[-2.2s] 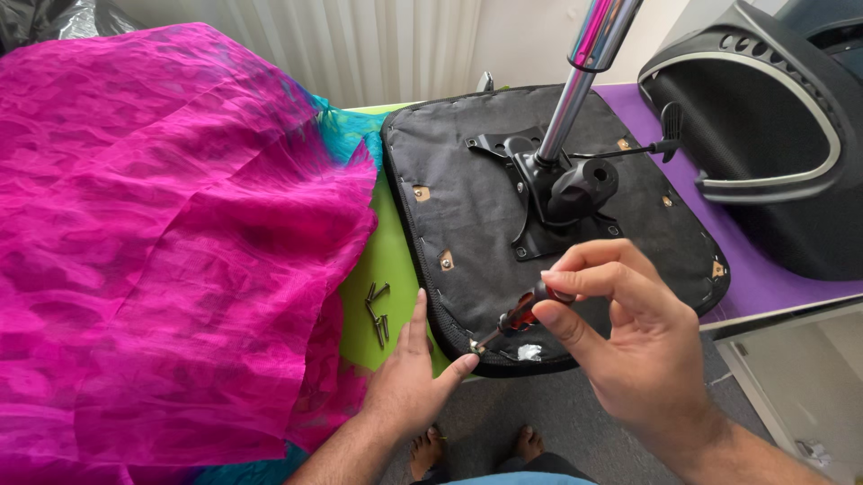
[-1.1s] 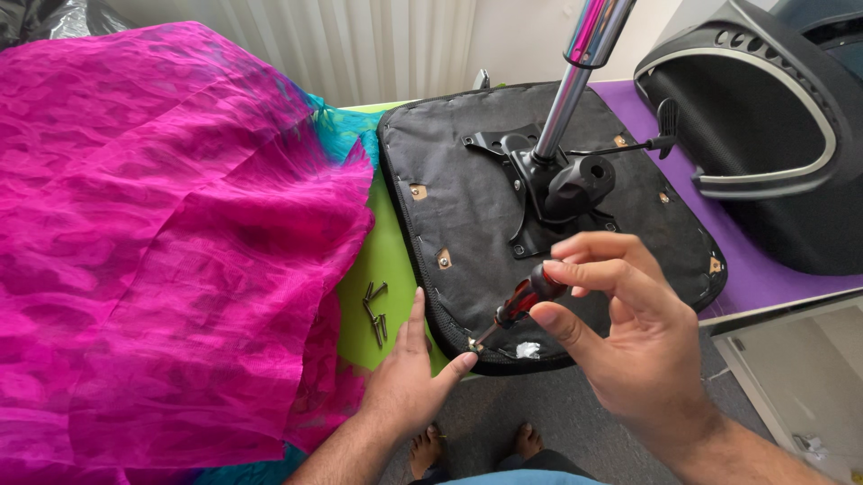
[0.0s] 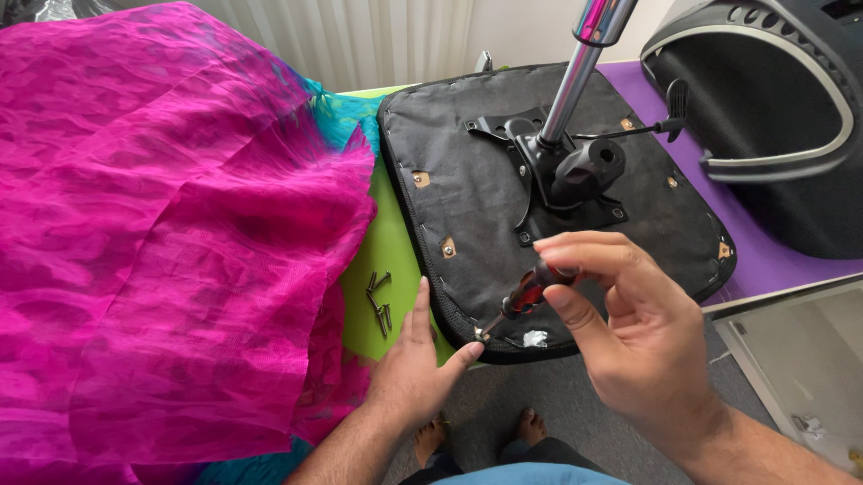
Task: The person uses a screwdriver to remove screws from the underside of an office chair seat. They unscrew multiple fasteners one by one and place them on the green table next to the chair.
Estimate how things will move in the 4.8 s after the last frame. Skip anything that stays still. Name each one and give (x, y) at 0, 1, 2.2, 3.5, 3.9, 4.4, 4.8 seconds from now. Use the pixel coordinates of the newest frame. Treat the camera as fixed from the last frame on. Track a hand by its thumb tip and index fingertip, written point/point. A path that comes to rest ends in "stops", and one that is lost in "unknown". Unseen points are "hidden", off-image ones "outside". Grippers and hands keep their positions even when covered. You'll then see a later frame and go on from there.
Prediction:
right hand: (549, 297)/(547, 259) (563, 297)/(557, 253) (558, 320)/(554, 273) (577, 285)/(559, 245) (555, 303)/(553, 266) (552, 309)/(543, 272) (558, 315)/(556, 273)

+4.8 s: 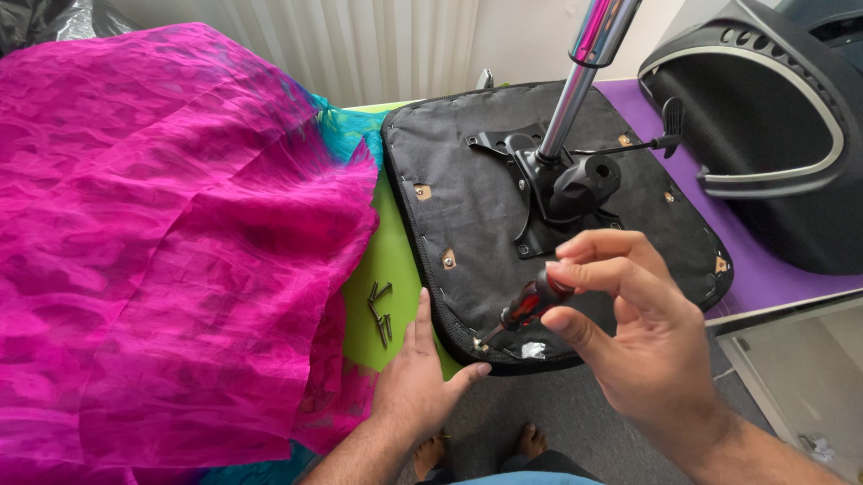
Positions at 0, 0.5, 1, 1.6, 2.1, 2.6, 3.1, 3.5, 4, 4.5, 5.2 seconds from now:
right hand: (552, 322)/(550, 281) (553, 313)/(556, 285) (559, 289)/(544, 274) (565, 292)/(553, 265) (560, 315)/(554, 275) (556, 316)/(549, 280) (552, 305)/(547, 274) (545, 314)/(547, 263) (550, 307)/(549, 279) (547, 312)/(558, 282) (555, 301)/(545, 263)

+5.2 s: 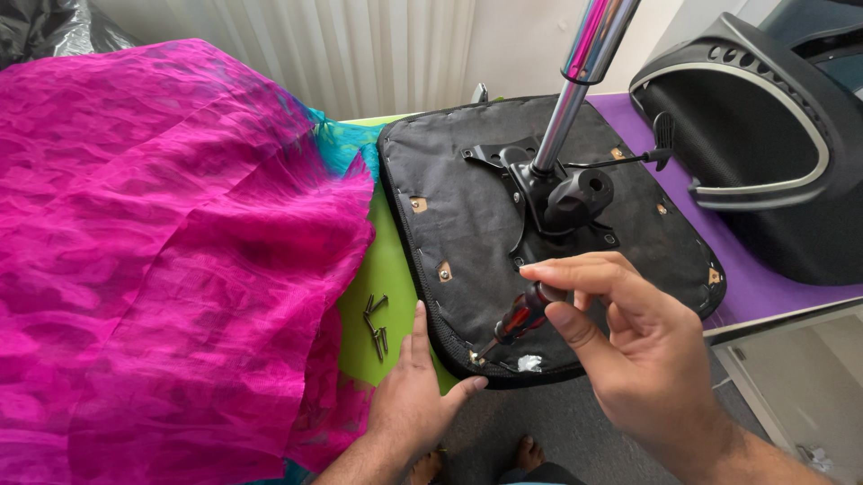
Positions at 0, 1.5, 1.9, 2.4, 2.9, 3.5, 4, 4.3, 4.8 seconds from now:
red and black screwdriver: (519, 317) (522, 322) (516, 316) (520, 325) (519, 327) (520, 328) (521, 324) (533, 315) (549, 306)
left hand: (482, 385)/(411, 302) (483, 386)/(410, 300) (483, 384)/(411, 301) (484, 384)/(412, 302) (484, 384)/(412, 302) (484, 381)/(413, 298) (485, 379)/(414, 300) (490, 376)/(424, 295) (491, 354)/(480, 342)
right hand: (549, 316)/(539, 278) (538, 319)/(550, 298) (541, 311)/(527, 279) (540, 324)/(543, 304) (538, 328)/(544, 304) (536, 345)/(540, 299) (550, 342)/(545, 302) (567, 313)/(565, 285) (597, 300)/(595, 272)

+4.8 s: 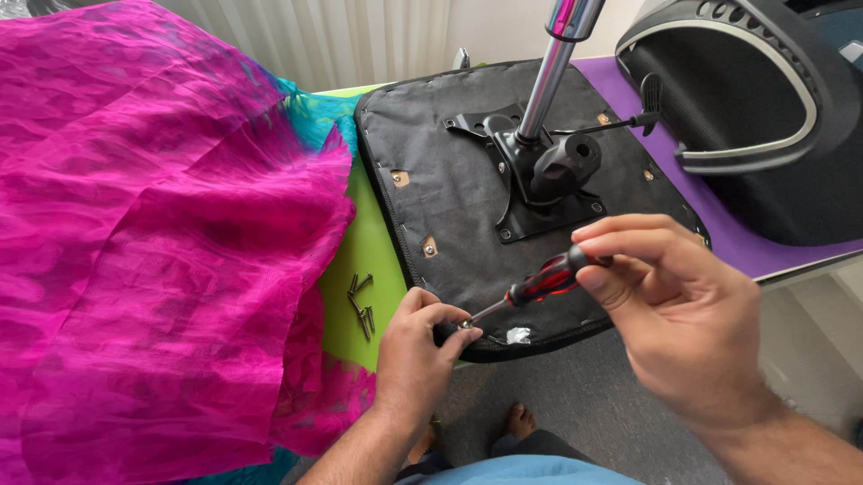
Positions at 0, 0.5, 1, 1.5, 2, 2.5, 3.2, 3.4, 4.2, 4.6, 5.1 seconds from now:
red and black screwdriver: (537, 284) (580, 247) (576, 253) (561, 248) (482, 203) (459, 201) (453, 207) (452, 206) (440, 202) (435, 200) (434, 195)
metal screw: (465, 325) (385, 307) hidden hidden hidden hidden hidden hidden hidden hidden hidden
left hand: (479, 333)/(467, 322) (399, 309)/(384, 299) (395, 312)/(372, 295) (445, 292)/(406, 228) (446, 298)/(406, 237) stops
right hand: (587, 277)/(585, 248) (639, 237)/(651, 210) (614, 251)/(617, 228) (587, 231)/(579, 210) (493, 183)/(492, 156) (470, 181)/(472, 158) (461, 188)/(458, 163) (459, 188)/(452, 162) (437, 176)/(429, 144) (444, 175)/(432, 144) (446, 170)/(427, 147)

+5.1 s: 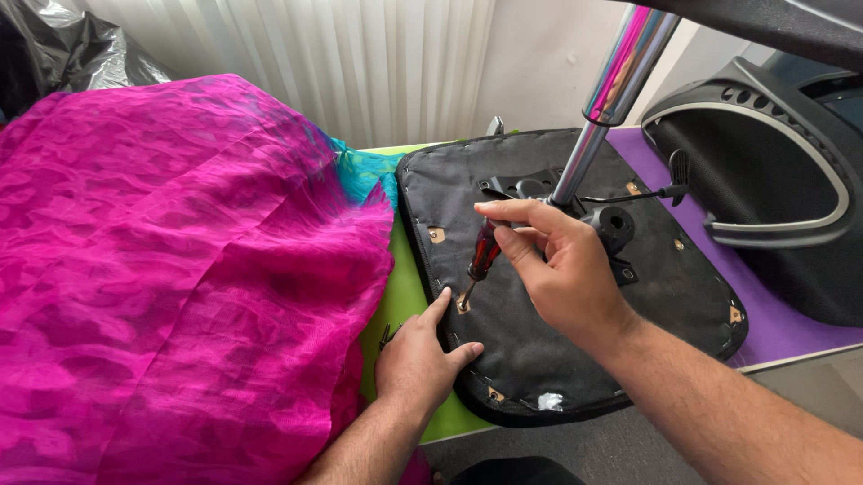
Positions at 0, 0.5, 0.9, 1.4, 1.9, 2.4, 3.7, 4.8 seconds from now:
red and black screwdriver: (483, 256) (481, 256) (519, 228) (498, 255) (494, 257) (484, 257) (520, 241) (528, 265)
left hand: (480, 354)/(444, 291) (478, 350)/(457, 296) (479, 353)/(465, 300) (478, 352)/(434, 285) (479, 353)/(434, 285) (478, 353)/(433, 287) (460, 311)/(461, 307) (465, 311)/(469, 308)
right hand: (495, 234)/(478, 213) (494, 233)/(474, 216) (549, 199)/(535, 182) (515, 232)/(504, 213) (513, 238)/(501, 220) (494, 238)/(480, 216) (538, 215)/(530, 189) (548, 238)/(542, 216)

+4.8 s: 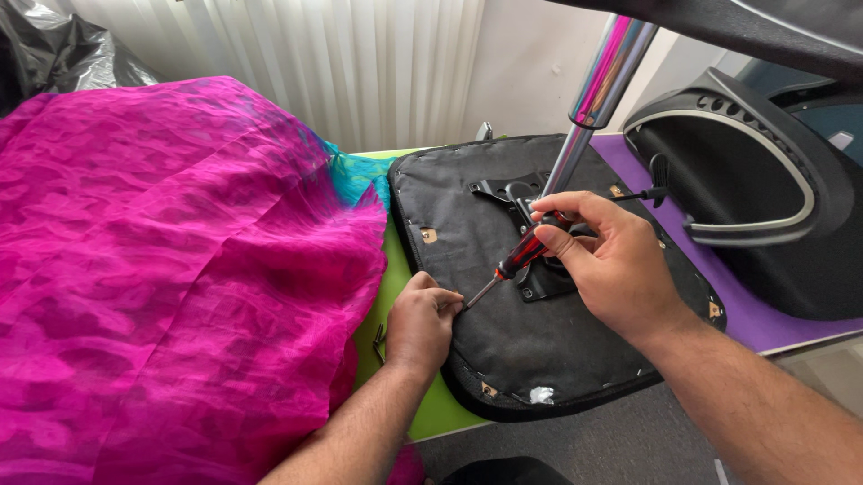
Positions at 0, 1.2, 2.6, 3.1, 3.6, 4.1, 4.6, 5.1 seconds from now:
red and black screwdriver: (519, 257) (534, 265) (536, 260) (542, 263) (537, 267) (499, 254) (495, 260) (480, 250)
left hand: (457, 306)/(460, 303) (462, 304)/(453, 304) (458, 307)/(458, 295) (464, 312)/(453, 286) (461, 317)/(453, 304) (458, 314)/(453, 295) stops
right hand: (538, 232)/(532, 211) (558, 240)/(551, 222) (563, 235)/(556, 217) (571, 235)/(567, 219) (567, 238)/(565, 220) (508, 237)/(508, 215) (506, 239)/(503, 216) (495, 239)/(476, 213)

